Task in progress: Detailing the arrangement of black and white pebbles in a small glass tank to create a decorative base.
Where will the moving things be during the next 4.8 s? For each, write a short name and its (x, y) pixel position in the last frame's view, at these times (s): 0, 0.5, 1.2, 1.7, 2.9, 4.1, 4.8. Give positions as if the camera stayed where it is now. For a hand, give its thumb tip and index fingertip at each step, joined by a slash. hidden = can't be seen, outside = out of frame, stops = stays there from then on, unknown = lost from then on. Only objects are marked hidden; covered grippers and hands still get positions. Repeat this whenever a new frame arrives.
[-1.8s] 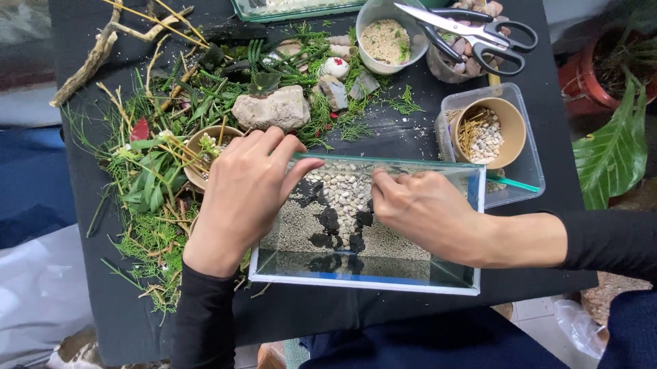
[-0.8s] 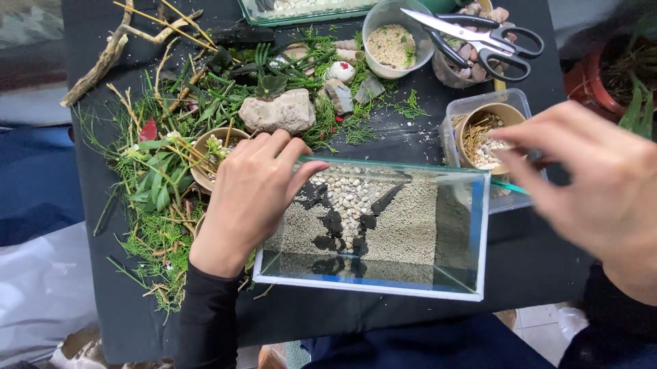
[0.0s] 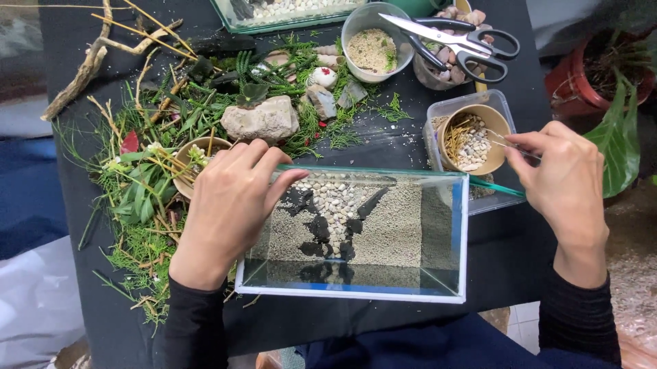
metal tweezers: (513, 147) (508, 142) (508, 143) (519, 140) hidden hidden (517, 159)
right hand: (507, 149)/(510, 138) (505, 144)/(507, 134) (505, 146)/(510, 135) (517, 145)/(518, 131) (404, 195)/(402, 202) (415, 201)/(399, 207) (511, 162)/(515, 152)

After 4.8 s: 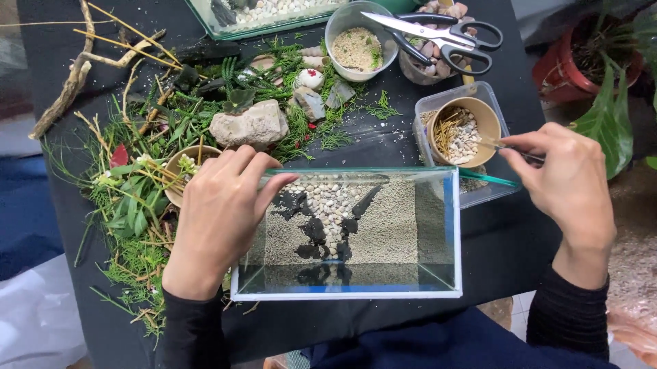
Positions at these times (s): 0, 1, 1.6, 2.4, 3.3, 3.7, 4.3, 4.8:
metal tweezers: (507, 150) (507, 150) (427, 201) hidden (515, 138) (505, 147) (503, 148) (476, 203)
right hand: (501, 153)/(505, 142) (504, 151)/(504, 144) (417, 208)/(411, 192) (400, 188)/(391, 197) (514, 143)/(517, 133) (503, 154)/(507, 144) (500, 151)/(504, 144) (451, 196)/(440, 178)

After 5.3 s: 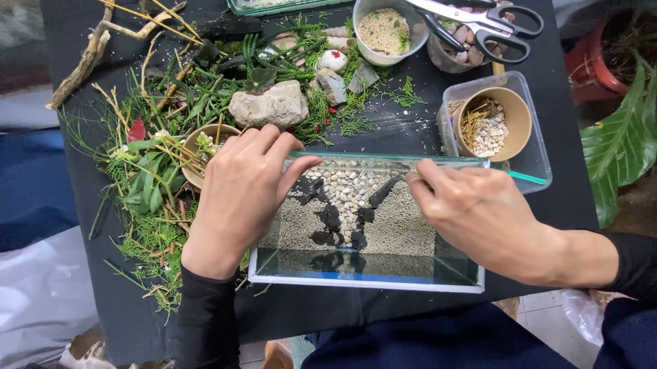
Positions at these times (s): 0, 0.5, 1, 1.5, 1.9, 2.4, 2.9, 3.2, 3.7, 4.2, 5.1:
small rectangular glass tank: (370, 220) (370, 220) (370, 220) (370, 220) (370, 220) (370, 220) (370, 220) (370, 220) (370, 220) (371, 220) (380, 210)
left hand: (317, 162)/(292, 156) (318, 160)/(291, 157) (319, 159)/(294, 156) (320, 160)/(293, 156) (319, 160)/(292, 157) (319, 159)/(292, 156) (320, 160)/(293, 156) (320, 159)/(293, 155) (317, 160)/(292, 154) (325, 161)/(308, 134) (318, 187)/(285, 190)
right hand: (447, 173)/(435, 188) (445, 172)/(437, 191) (431, 183)/(394, 165) (415, 178)/(417, 184) (408, 181)/(390, 167) (408, 181)/(416, 191) (415, 179)/(422, 192) (419, 180)/(421, 195) (454, 189)/(434, 162) (383, 278)/(380, 260) (437, 225)/(437, 213)

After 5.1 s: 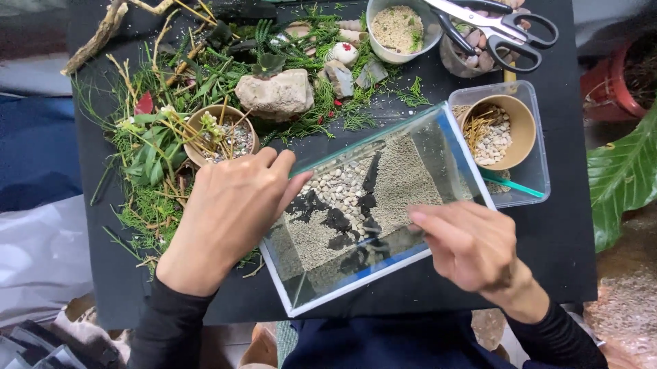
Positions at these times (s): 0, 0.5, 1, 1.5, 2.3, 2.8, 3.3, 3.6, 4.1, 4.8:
small rectangular glass tank: (368, 207) (369, 202) (379, 196) stops
metal tweezers: (436, 228) (449, 237) (463, 182) (527, 146) (545, 150) (535, 152) (529, 146) (539, 139) hidden hidden
left hand: (308, 178)/(275, 178) (316, 175)/(279, 190) (318, 187)/(283, 217) (323, 181)/(291, 188) (338, 167)/(348, 146) (335, 172)/(348, 148) (334, 171)/(347, 150) (335, 171)/(346, 151) (336, 168)/(340, 159) (337, 171)/(341, 159)
right hand: (419, 227)/(419, 215) (434, 239)/(443, 214) (469, 191)/(469, 166) (541, 153)/(538, 138) (538, 152)/(547, 142) (525, 152)/(535, 140) (524, 148)/(531, 139) (545, 145)/(547, 134) (420, 147)/(413, 154) (397, 134)/(383, 128)

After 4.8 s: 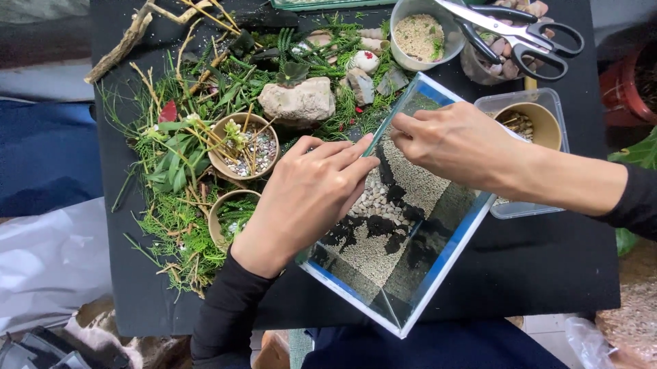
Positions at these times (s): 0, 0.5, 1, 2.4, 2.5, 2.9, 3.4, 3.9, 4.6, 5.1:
metal tweezers: hidden hidden (586, 136) (558, 147) (570, 145) (461, 143) hidden hidden (579, 155) (562, 157)
right hand: (423, 139)/(409, 133) (446, 132)/(408, 125) (580, 137)/(583, 121) (556, 149)/(559, 141) (569, 143)/(570, 134) (455, 133)/(428, 138) (417, 140)/(414, 144) (457, 136)/(419, 123) (567, 154)/(573, 139) (551, 146)/(557, 136)

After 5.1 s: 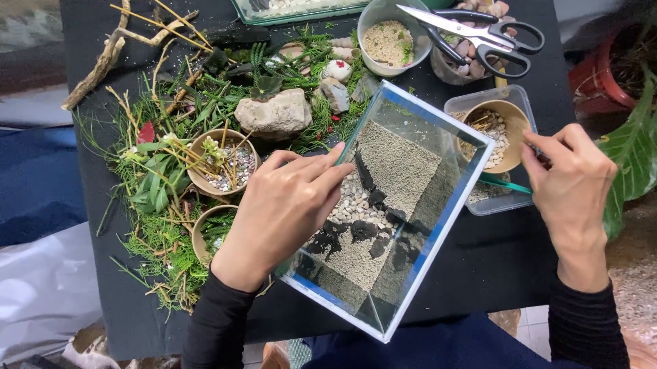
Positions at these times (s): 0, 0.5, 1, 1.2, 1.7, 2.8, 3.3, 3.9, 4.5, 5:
left hand: (343, 185)/(351, 169) (344, 184)/(351, 170) (342, 183)/(348, 170) (343, 184)/(350, 171) (343, 185)/(349, 170) (328, 170)/(339, 164) (333, 173)/(340, 163) stops
right hand: (524, 142)/(528, 132) (518, 148)/(525, 139) (518, 148)/(525, 136) (518, 147)/(525, 137) (521, 145)/(527, 136) (384, 148)/(388, 152) (399, 161)/(377, 158) (383, 172)/(379, 164) (384, 166)/(381, 163) (380, 166)/(386, 169)

